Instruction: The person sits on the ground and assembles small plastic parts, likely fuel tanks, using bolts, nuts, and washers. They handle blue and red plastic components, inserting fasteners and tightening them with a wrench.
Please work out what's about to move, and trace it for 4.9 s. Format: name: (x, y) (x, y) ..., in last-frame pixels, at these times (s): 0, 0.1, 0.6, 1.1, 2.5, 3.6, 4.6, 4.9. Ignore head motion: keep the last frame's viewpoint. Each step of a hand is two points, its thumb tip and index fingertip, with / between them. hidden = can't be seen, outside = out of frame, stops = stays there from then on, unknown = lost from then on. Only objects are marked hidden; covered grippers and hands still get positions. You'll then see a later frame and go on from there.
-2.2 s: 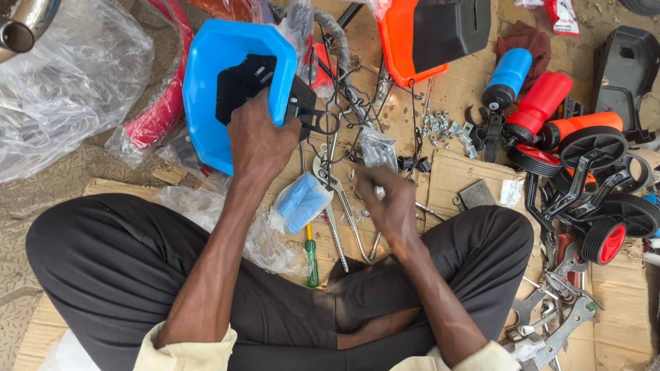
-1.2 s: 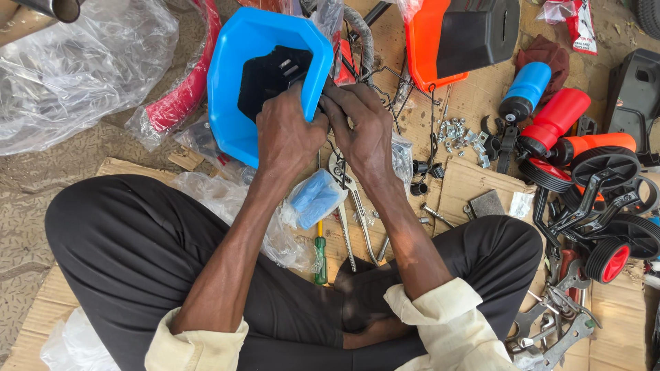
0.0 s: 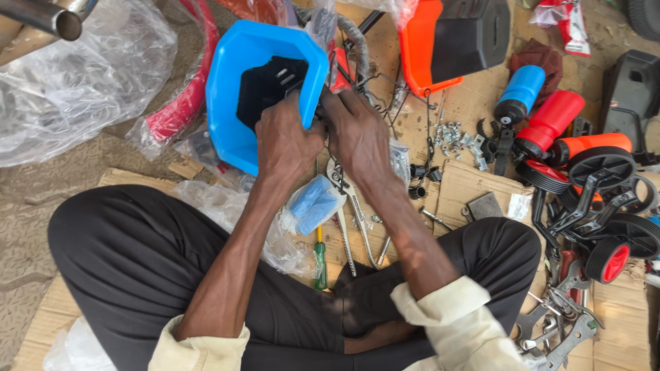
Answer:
blue and black plastic basket: (268, 95) (268, 95) (269, 96) (269, 93) (286, 93) (274, 88) (275, 85) (279, 88)
left hand: (314, 122)/(308, 113) (314, 123)/(310, 111) (316, 123)/(315, 106) (318, 117)/(317, 101) (290, 97)/(286, 81) (281, 93)/(276, 83) (278, 94)/(273, 84) (281, 96)/(277, 88)
right hand: (328, 118)/(322, 95) (326, 116)/(323, 101) (328, 117)/(327, 101) (326, 110)/(327, 96) (327, 142)/(332, 129) (286, 128)/(305, 116) (289, 125)/(300, 117) (298, 112)/(302, 111)

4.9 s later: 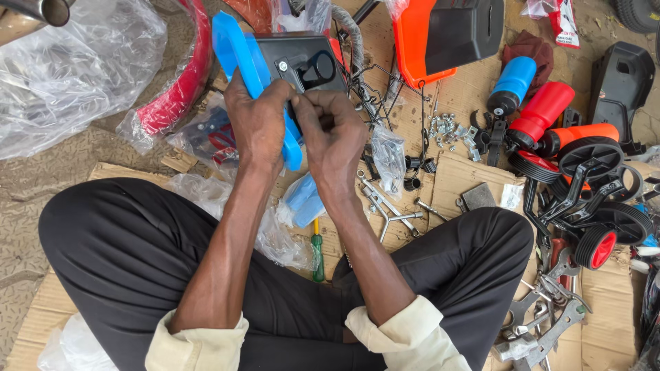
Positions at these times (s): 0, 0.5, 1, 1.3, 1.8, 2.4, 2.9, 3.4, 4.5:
blue and black plastic basket: (280, 78) (279, 81) (270, 75) (277, 68) (279, 70) (274, 67) stops
Y-shaped socket wrench: (389, 218) (389, 218) (386, 223) (391, 213) (421, 142) (394, 106) (352, 113) (351, 110) (357, 123)
left hand: (282, 86)/(278, 78) (286, 86)/(284, 77) (298, 86)/(289, 64) (298, 90)/(290, 71) (309, 96)/(301, 87) (313, 98)/(309, 77) (313, 98)/(308, 84) (312, 98)/(304, 90) (324, 106)/(315, 85)
right hand: (299, 103)/(303, 101) (299, 103)/(306, 102) (392, 232)/(380, 222) (390, 227)/(384, 218) (395, 145)/(407, 119) (384, 106)/(390, 88) (348, 108)/(357, 101) (352, 120)/(346, 100) (376, 104)/(372, 117)

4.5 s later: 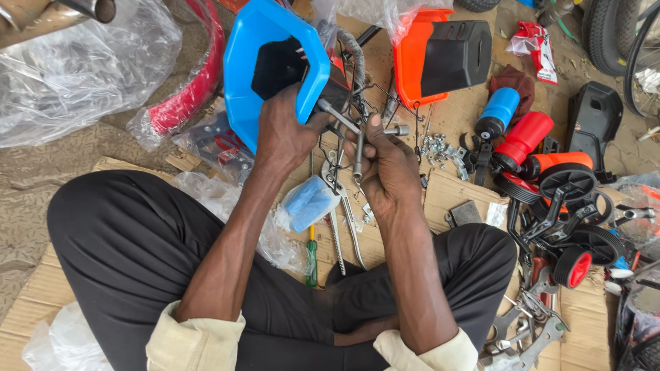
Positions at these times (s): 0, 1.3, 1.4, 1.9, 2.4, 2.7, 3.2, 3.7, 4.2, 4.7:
Y-shaped socket wrench: (362, 132) (355, 134) (353, 136) (352, 153) (338, 144) (339, 140) (345, 146) (342, 143) (340, 147) (338, 136)
left hand: (329, 116)/(322, 96) (320, 114)/(315, 104) (318, 116)/(314, 102) (300, 96)/(293, 112) (301, 98)/(294, 118) (302, 99)/(294, 121) (305, 99)/(293, 121) (309, 136)/(303, 122) (312, 132)/(301, 118) (308, 130)/(299, 121)
right hand: (378, 117)/(372, 130) (360, 123)/(346, 151) (355, 127)/(343, 148) (348, 158)/(351, 148) (345, 159)/(336, 135) (353, 155)/(337, 133) (344, 130)/(347, 139) (349, 136)/(346, 135) (332, 146)/(345, 156) (350, 150)/(371, 134)

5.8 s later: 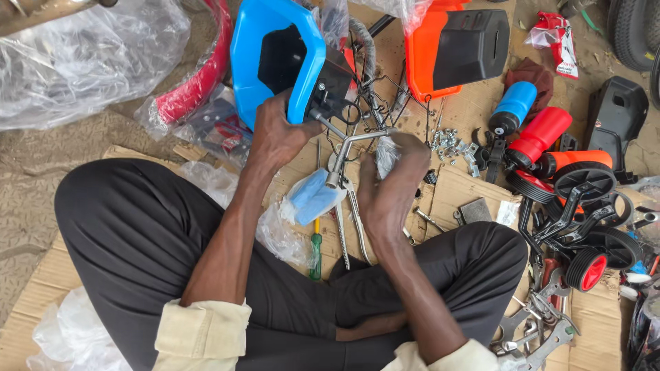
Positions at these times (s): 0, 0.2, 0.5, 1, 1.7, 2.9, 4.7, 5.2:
blue and black plastic basket: (288, 66) (287, 64) (287, 59) (289, 63) (285, 58) (280, 61) (453, 60) (657, 94)
Y-shaped socket wrench: (348, 139) (340, 137) (333, 150) (338, 139) (351, 135) (349, 134) (365, 209) (365, 209)
left hand: (322, 125)/(311, 103) (322, 122)/(316, 99) (317, 84)/(308, 101) (317, 79)/(311, 96) (310, 105)/(313, 95) (321, 103)/(317, 99) (408, 184)/(429, 128) (378, 115)/(356, 66)
right hand: (363, 148)/(383, 132) (340, 145)/(342, 119) (331, 134)/(335, 132) (319, 122)/(318, 143) (341, 123)/(348, 104) (337, 112)/(345, 107) (425, 173)/(417, 176) (646, 111)/(634, 111)

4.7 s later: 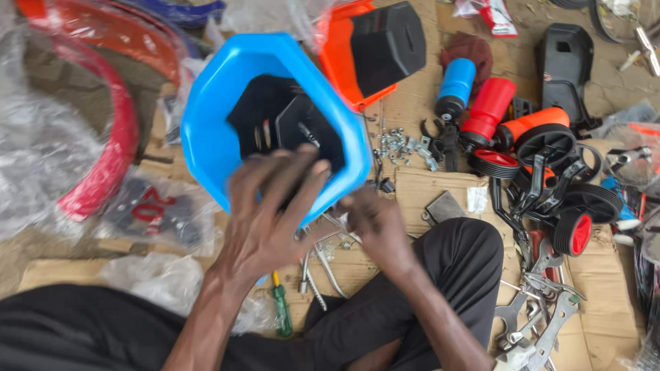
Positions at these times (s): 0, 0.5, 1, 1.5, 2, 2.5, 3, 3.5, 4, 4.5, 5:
blue and black plastic basket: (276, 129) (565, 42) (509, 50) (521, 72) stops
orange and black plastic basket: (372, 52) (372, 52) (372, 52) (372, 52) (372, 52) (372, 52) (372, 52) (372, 52) (372, 52) (372, 52) (410, 63)
clear plastic basket wrapper: (278, 18) (278, 18) (278, 18) (278, 18) (278, 18) (278, 18) (278, 18) (278, 18) (278, 18) (278, 18) (267, 30)
large clear plastic bag: (41, 170) (41, 170) (41, 170) (41, 170) (39, 191) (56, 264) (102, 266) (32, 288) stops
small blue packet in clear wrap: (259, 258) (259, 258) (259, 258) (259, 258) (259, 258) (259, 258) (259, 258) (255, 259) (253, 239) (256, 244) (256, 244)
left hand: (323, 231)/(314, 178) (277, 166)/(230, 130) (242, 153)/(210, 125) (168, 152)/(126, 129) (133, 145)/(91, 114) (135, 145)/(102, 116) (116, 140)/(114, 134) (184, 147)/(184, 139) (201, 162)/(194, 152) (218, 158)/(210, 151) (274, 163)/(255, 132)
right hand: (355, 200)/(349, 204) (567, 55)/(555, 59) (518, 67)/(509, 66) (218, 134)/(220, 131) (105, 221)/(112, 210) (182, 284)/(179, 266) (204, 304)/(190, 301) (280, 259)/(242, 235) (280, 237)/(284, 212) (383, 56)/(450, 21) (411, 80)/(482, 65)

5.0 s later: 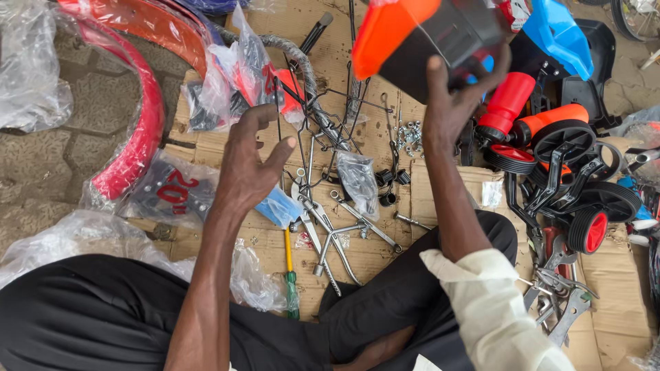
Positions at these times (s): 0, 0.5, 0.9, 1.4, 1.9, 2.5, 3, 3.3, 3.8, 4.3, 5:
orange and black plastic basket: (429, 43) (359, 83) (302, 140) (308, 159) (326, 144) (391, 77) (420, 78) stops
red and black plastic basket: hidden (294, 93) (254, 120) (255, 182) (217, 140) (256, 144) (270, 151) (362, 47) (329, 115) stops
clear plastic basket wrapper: (283, 10) (270, 20) (275, 34) (221, 67) (137, 106) (151, 96) (153, 100) (139, 135) (220, 178) (215, 271) (222, 287)
left hand: (289, 142)/(271, 111) (264, 124)/(238, 87) (259, 121)/(252, 107) (249, 126)/(253, 131) (157, 137)/(157, 126) (172, 122)/(180, 118) (170, 124)/(177, 117) (119, 138)/(97, 136) (210, 156)/(203, 135) (152, 138)/(165, 119) (206, 137)/(214, 130)
right hand: (430, 60)/(505, 45) (369, 158)/(429, 73) (316, 200)/(344, 101) (336, 229)/(315, 170) (346, 228)/(370, 176) (388, 60)/(448, 27) (289, 198)/(333, 97) (352, 104)/(435, 26) (239, 229)/(231, 141) (216, 282)/(193, 262) (231, 283)/(206, 264)

